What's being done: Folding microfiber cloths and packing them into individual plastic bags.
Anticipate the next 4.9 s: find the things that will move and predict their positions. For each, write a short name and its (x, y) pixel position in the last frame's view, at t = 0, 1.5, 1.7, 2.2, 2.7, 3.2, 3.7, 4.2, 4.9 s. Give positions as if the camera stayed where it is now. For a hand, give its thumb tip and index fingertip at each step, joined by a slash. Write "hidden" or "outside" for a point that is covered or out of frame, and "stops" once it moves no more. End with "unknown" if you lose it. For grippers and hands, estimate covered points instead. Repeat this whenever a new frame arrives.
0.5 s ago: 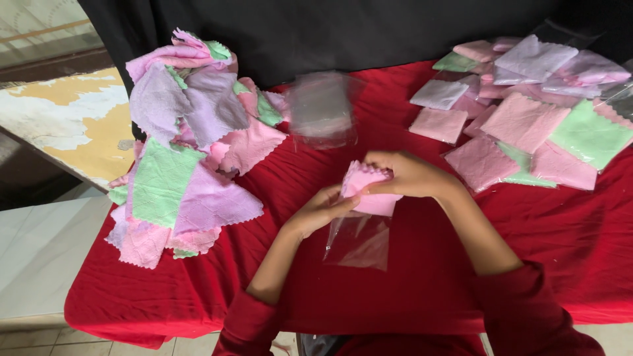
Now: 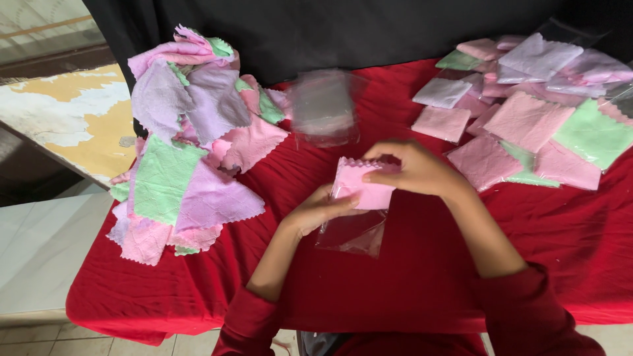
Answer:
folded pink microfiber cloth: (363, 185) (351, 211) (346, 201) (362, 185) (355, 197) (362, 190) (359, 187) (360, 192) (425, 122)
clear plastic bag: (354, 218) (351, 197) (342, 187) (357, 169) (352, 179) (361, 181) (358, 180) (360, 181) (441, 110)
left hand: (365, 202)/(369, 187) (341, 166)/(350, 156) (327, 163)/(333, 147) (337, 167)/(334, 164) (335, 168)/(326, 173) (363, 188)/(351, 157) (374, 194)/(353, 168) (326, 172)/(327, 165) (329, 176)/(327, 167)
right hand: (364, 180)/(364, 163) (356, 171)/(356, 150) (362, 177)/(364, 121) (372, 161)/(377, 157) (368, 163)/(371, 163) (365, 179)/(363, 150) (358, 195)/(359, 163) (382, 182)/(381, 158) (450, 129)/(460, 118)

